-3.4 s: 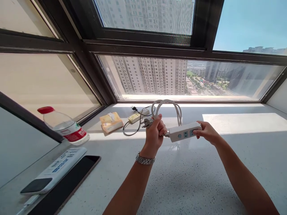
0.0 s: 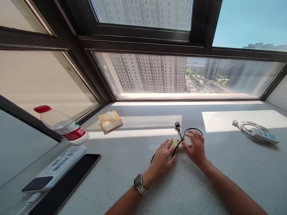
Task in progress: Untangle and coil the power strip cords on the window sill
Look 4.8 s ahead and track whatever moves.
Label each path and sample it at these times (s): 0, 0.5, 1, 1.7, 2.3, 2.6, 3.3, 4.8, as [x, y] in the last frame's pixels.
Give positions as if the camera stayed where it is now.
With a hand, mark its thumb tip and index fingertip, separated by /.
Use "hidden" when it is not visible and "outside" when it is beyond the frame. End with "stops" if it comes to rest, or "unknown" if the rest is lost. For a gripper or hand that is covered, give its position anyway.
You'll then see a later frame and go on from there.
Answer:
cream power strip with black cord: [181, 144] [182, 148] [181, 152] [185, 146] [185, 146] [186, 145] [183, 148] [192, 148]
left hand: [173, 155]/[177, 146] [171, 157]/[173, 158] [185, 182]/[179, 176] [164, 157]/[164, 160] [182, 139]/[178, 145] [189, 138]/[184, 142] [93, 110]/[104, 107] [210, 133]/[196, 150]
right hand: [183, 141]/[185, 136] [182, 146]/[182, 142] [193, 148]/[186, 143] [216, 134]/[215, 137] [187, 145]/[187, 147] [185, 147]/[187, 148] [189, 146]/[191, 148] [213, 129]/[216, 138]

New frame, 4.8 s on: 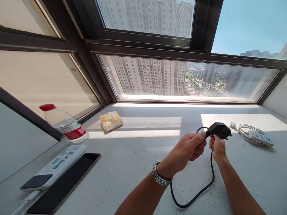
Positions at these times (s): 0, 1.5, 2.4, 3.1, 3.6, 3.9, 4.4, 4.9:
cream power strip with black cord: [191, 147] [184, 148] [185, 148] [186, 147] [185, 145] [185, 144] [187, 146] [189, 141]
left hand: [208, 131]/[195, 148] [216, 145]/[208, 151] [191, 122]/[186, 127] [198, 128]/[196, 133] [178, 112]/[178, 118] [175, 110]/[175, 114] [186, 115]/[189, 123] [147, 103]/[150, 112]
right hand: [212, 131]/[214, 140] [217, 134]/[210, 140] [194, 140]/[189, 148] [202, 137]/[196, 149] [184, 155]/[179, 167] [187, 151]/[181, 158] [195, 143]/[191, 153] [183, 158]/[190, 165]

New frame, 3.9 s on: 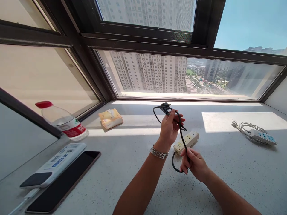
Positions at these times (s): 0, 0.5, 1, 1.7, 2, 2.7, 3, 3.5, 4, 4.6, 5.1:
cream power strip with black cord: [187, 143] [189, 145] [191, 140] [188, 139] [184, 136] [211, 114] [241, 106] [203, 125] [185, 126] [192, 143] [207, 118]
left hand: [176, 108]/[175, 112] [187, 113]/[190, 121] [147, 101]/[150, 110] [137, 101]/[137, 126] [163, 120]/[159, 144] [205, 135]/[191, 146] [205, 132]/[195, 143] [189, 116]/[186, 129] [181, 121]/[192, 127] [189, 140]/[196, 145] [180, 116]/[185, 118]
right hand: [188, 150]/[182, 157] [197, 142]/[192, 152] [184, 157]/[191, 164] [190, 143]/[190, 146] [185, 137]/[193, 132] [207, 112]/[209, 113] [229, 107]/[247, 101] [204, 126]/[198, 117] [198, 128]/[185, 133] [200, 143]/[197, 132] [209, 118]/[211, 121]

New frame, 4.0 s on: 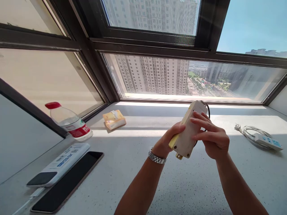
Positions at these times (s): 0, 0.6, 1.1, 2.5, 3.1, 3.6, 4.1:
cream power strip with black cord: [189, 130] [195, 147] [209, 120] [233, 123] [231, 122] [234, 120] [230, 120]
left hand: [184, 124]/[195, 130] [192, 144]/[199, 149] [182, 119]/[188, 120] [185, 124]/[187, 127] [186, 124]/[187, 128] [186, 125]/[187, 129] [186, 135]/[182, 141]
right hand: [202, 132]/[188, 136] [204, 146]/[200, 135] [212, 121]/[213, 124] [224, 123]/[236, 124] [214, 127]/[229, 122] [216, 124]/[231, 119] [209, 122]/[210, 126]

